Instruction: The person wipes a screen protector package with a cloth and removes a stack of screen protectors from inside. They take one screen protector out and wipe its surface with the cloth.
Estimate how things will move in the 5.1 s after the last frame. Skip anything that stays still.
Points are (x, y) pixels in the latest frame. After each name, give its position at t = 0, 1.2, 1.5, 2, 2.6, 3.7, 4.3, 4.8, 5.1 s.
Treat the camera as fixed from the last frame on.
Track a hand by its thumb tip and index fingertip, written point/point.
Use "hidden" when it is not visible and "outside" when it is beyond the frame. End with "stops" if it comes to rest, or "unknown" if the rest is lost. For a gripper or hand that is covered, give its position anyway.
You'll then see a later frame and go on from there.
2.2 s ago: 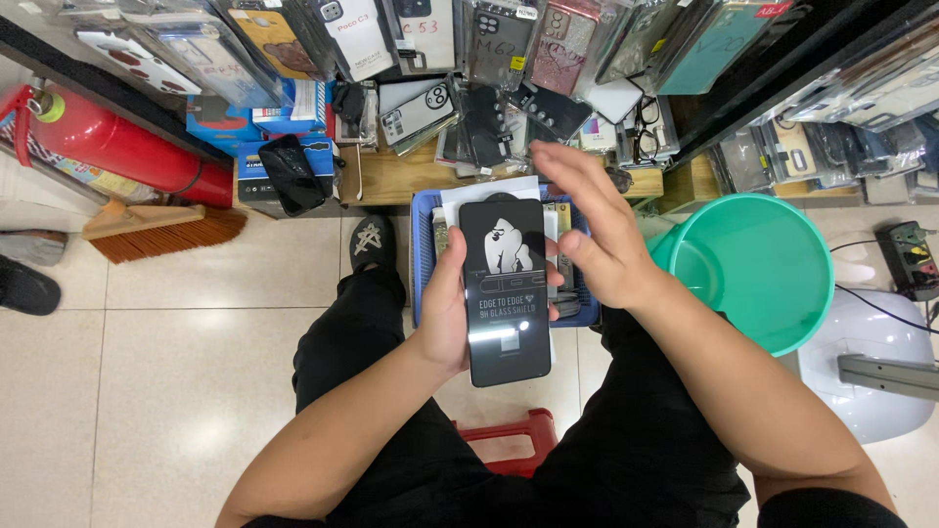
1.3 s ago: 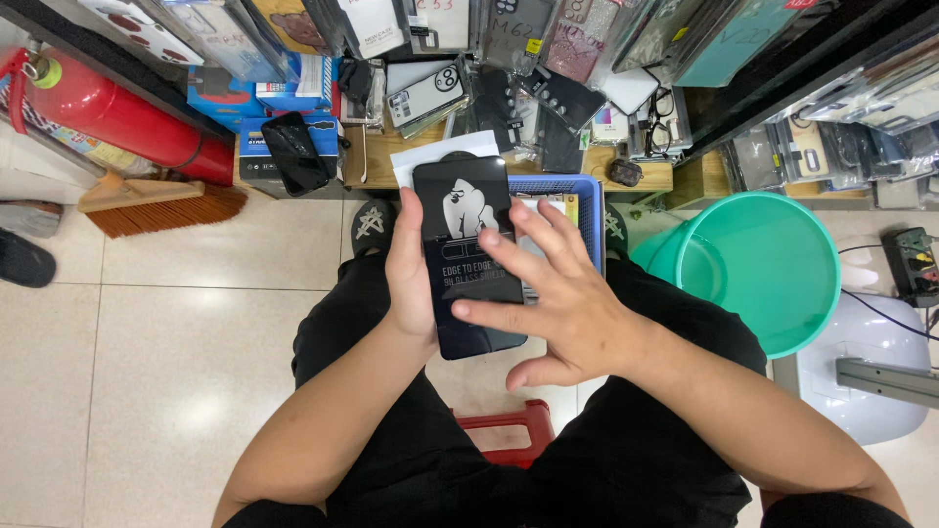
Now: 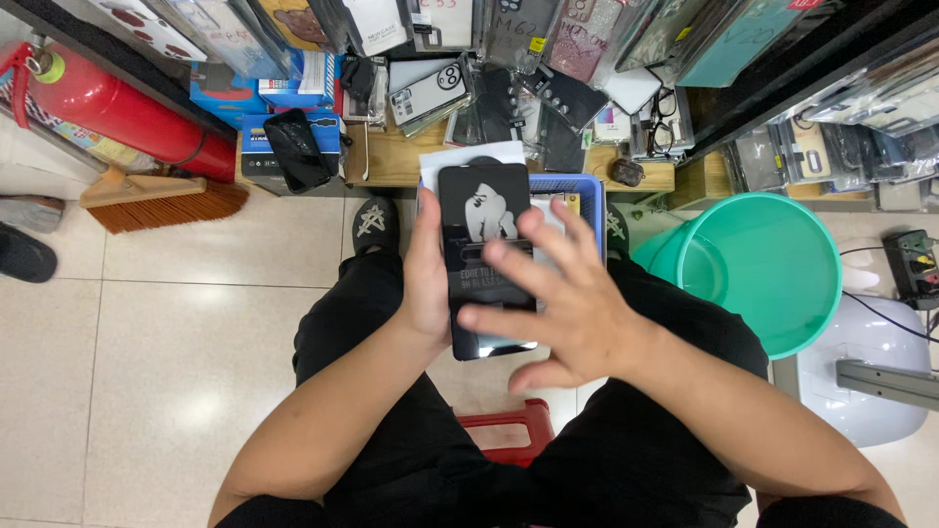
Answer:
black glass screen protector with gorilla print: (489, 258) (477, 250) (494, 265) (528, 302) (517, 280) (444, 218) (428, 208) (429, 217) (428, 219)
white translucent sleeve: (478, 242) (467, 236) (484, 250) (516, 283) (502, 265) (428, 207) (416, 206) (425, 218) (425, 219)
left hand: (422, 190)/(521, 195) (414, 187)/(514, 202) (433, 200)/(527, 202) (506, 242)/(563, 221) (472, 227)/(553, 223) (388, 167)/(471, 155) (349, 163)/(450, 136) (346, 168)/(392, 120) (343, 170)/(389, 121)
right hand: (521, 397)/(462, 318) (503, 429)/(443, 358) (503, 385)/(449, 319) (548, 319)/(513, 230) (577, 275)/(551, 181) (545, 360)/(496, 260) (522, 391)/(464, 313) (549, 365)/(501, 286) (553, 362)/(511, 274)

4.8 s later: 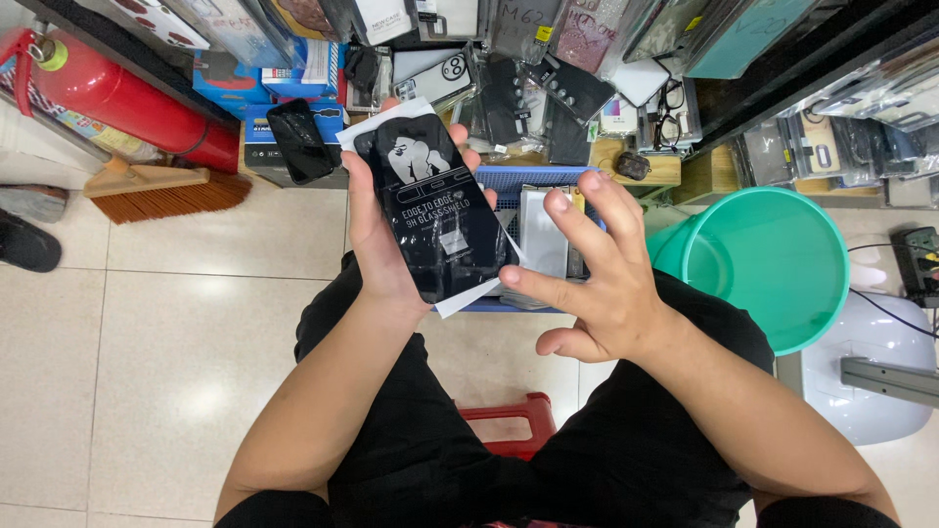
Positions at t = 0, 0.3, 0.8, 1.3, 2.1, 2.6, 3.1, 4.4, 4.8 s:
black glass screen protector with gorilla print: (433, 207) (431, 209) (453, 217) (521, 267) (545, 247) (605, 228) (617, 238) (603, 233) (602, 236)
white translucent sleeve: (428, 208) (428, 209) (439, 214) (486, 252) (523, 229) (484, 233) stops
left hand: (349, 156)/(396, 107) (346, 158)/(393, 109) (384, 165)/(407, 117) (511, 238)/(524, 161) (578, 281)/(523, 166) (504, 214)/(491, 141) (508, 215)/(493, 147) (512, 236)/(518, 155) (504, 237)/(519, 157)
right hand: (553, 357)/(505, 277) (557, 354)/(515, 265) (532, 393)/(478, 318) (556, 344)/(498, 276) (567, 241)/(547, 165) (688, 158)/(582, 137) (708, 184)/(587, 153) (676, 155)/(580, 149) (678, 172)/(572, 156)

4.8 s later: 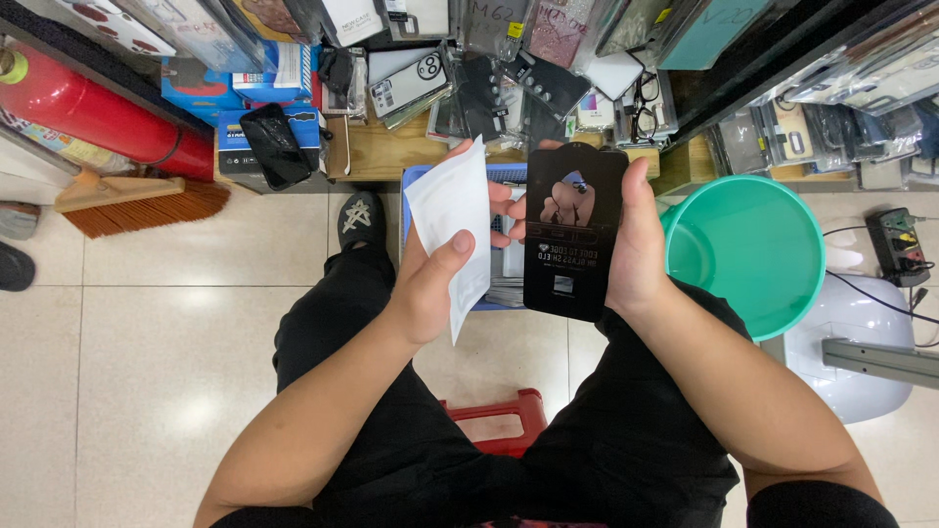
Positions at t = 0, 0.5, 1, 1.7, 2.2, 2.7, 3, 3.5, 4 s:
black glass screen protector with gorilla print: (574, 232) (577, 229) (623, 183) (594, 168) (579, 177) (575, 179) (557, 193) (540, 200) (536, 205)
white translucent sleeve: (453, 235) (469, 220) (473, 249) (484, 232) (484, 226) (483, 225) (484, 231) (487, 232) (497, 234)
left hand: (471, 237)/(487, 156) (452, 201)/(478, 212) (474, 199)/(476, 204) (483, 210)/(493, 208) (481, 214)/(496, 208) (484, 216)/(500, 207) (491, 222)/(504, 218) (496, 228)/(510, 217) (502, 231)/(512, 216)
right hand: (643, 165)/(541, 152) (637, 202)/(565, 141) (726, 148)/(679, 88) (711, 125)/(659, 112) (694, 123)/(651, 124) (696, 123)/(653, 126) (674, 121)/(638, 130) (671, 122)/(659, 118) (651, 125)/(647, 122)

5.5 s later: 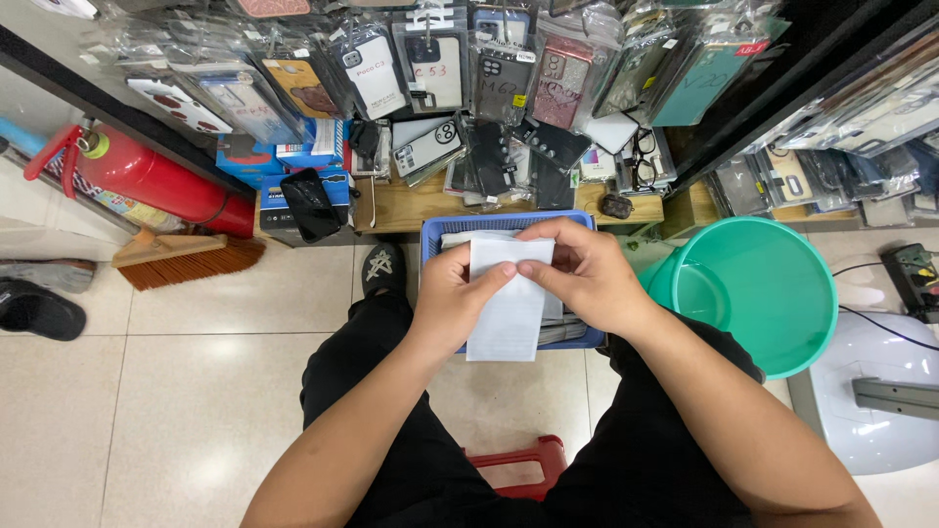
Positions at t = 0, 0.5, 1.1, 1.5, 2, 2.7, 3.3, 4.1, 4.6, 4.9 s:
white translucent sleeve: (508, 298) (503, 293) (450, 267) (501, 287) (497, 303) (459, 248) (461, 275) (464, 288) stops
left hand: (517, 266)/(509, 271) (511, 256)/(496, 272) (384, 192)/(412, 236) (480, 245)/(474, 279) (505, 251)/(487, 287) (415, 176)/(438, 201) (454, 209)/(440, 218) (419, 217)/(423, 243) (420, 211)/(437, 211) (407, 208)/(405, 224)
right hand: (523, 268)/(518, 238) (524, 263)/(536, 199) (469, 346)/(474, 366) (501, 287)/(496, 308) (525, 253)/(527, 286) (481, 262)/(472, 265) (480, 292)/(480, 283) (509, 264)/(514, 264) (537, 283)/(575, 265) (559, 272)/(562, 267)

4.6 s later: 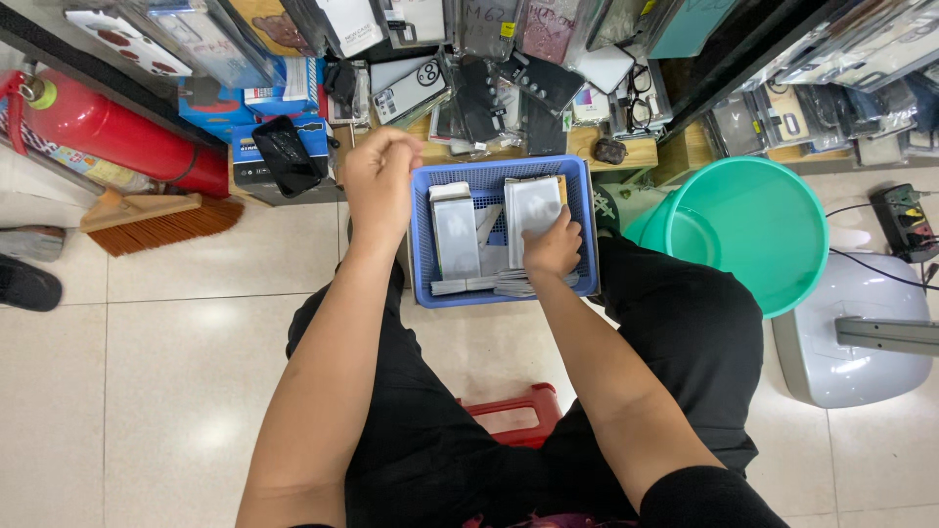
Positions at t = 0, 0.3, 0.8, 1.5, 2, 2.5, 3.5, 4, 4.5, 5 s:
white translucent sleeve: (534, 220) (532, 220) (483, 166) (444, 192) (444, 198) (477, 214) (472, 202) (536, 265) (565, 296) (567, 301)
black glass screen protector with gorilla print: hidden hidden hidden hidden hidden hidden (467, 175) (534, 245) (565, 263) (567, 250)
left hand: (405, 150)/(424, 149) (391, 149)/(389, 166) (474, 144)/(485, 124) (387, 141)/(473, 129) (370, 148)/(483, 140) (415, 172)/(537, 183) (421, 166)/(529, 172) (537, 248)/(571, 215) (563, 279)/(600, 242) (570, 271)/(603, 249)
right hand: (530, 231)/(568, 211) (552, 219)/(555, 214) (507, 174)/(504, 169) (550, 202)/(527, 202) (517, 219)/(515, 261) (477, 275)/(474, 281) (483, 267)/(477, 267) (617, 155)/(541, 116) (625, 172)/(536, 150) (629, 148)/(552, 143)

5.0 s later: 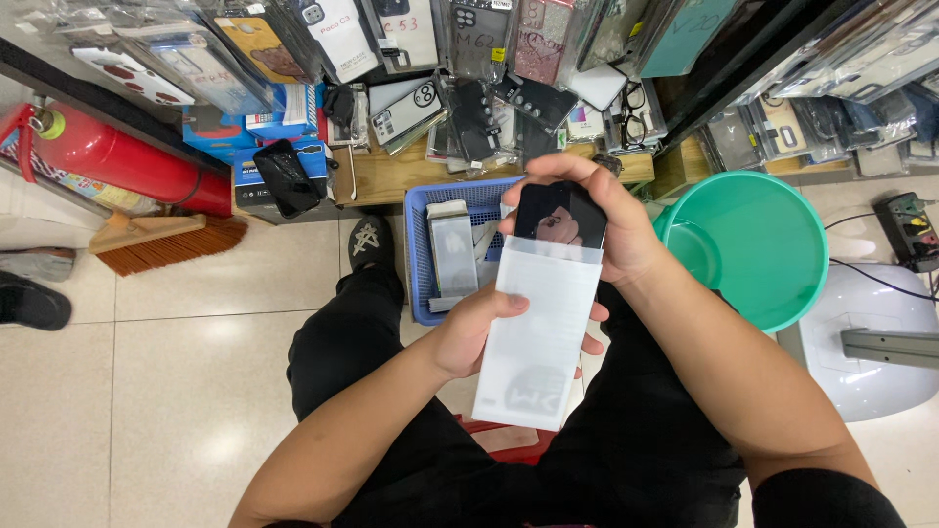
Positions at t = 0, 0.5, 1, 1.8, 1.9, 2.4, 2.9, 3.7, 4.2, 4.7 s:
white translucent sleeve: (537, 333) (546, 342) (513, 314) (471, 282) (464, 276) (399, 241) (458, 281) (418, 255) (469, 289) (473, 289)
black glass screen protector with gorilla print: (547, 276) (636, 175) (518, 297) (478, 271) (468, 267) (408, 237) (466, 270) (425, 246) (477, 284) (482, 284)
left hand: (547, 300)/(582, 276) (531, 282)/(604, 312) (481, 236)/(566, 260) (425, 217)/(493, 206) (418, 210)/(490, 198) (343, 192)/(432, 178) (416, 217)/(491, 206) (364, 199)/(454, 197) (431, 226)/(510, 234) (441, 227)/(519, 235)
right hand: (603, 177)/(530, 171) (738, 69)/(670, 74) (555, 188)/(503, 208) (497, 288)/(465, 212) (484, 305)/(453, 232) (454, 400)/(407, 338) (490, 318)/(444, 254) (455, 403)/(406, 345) (502, 298)/(456, 232) (517, 284)/(485, 198)

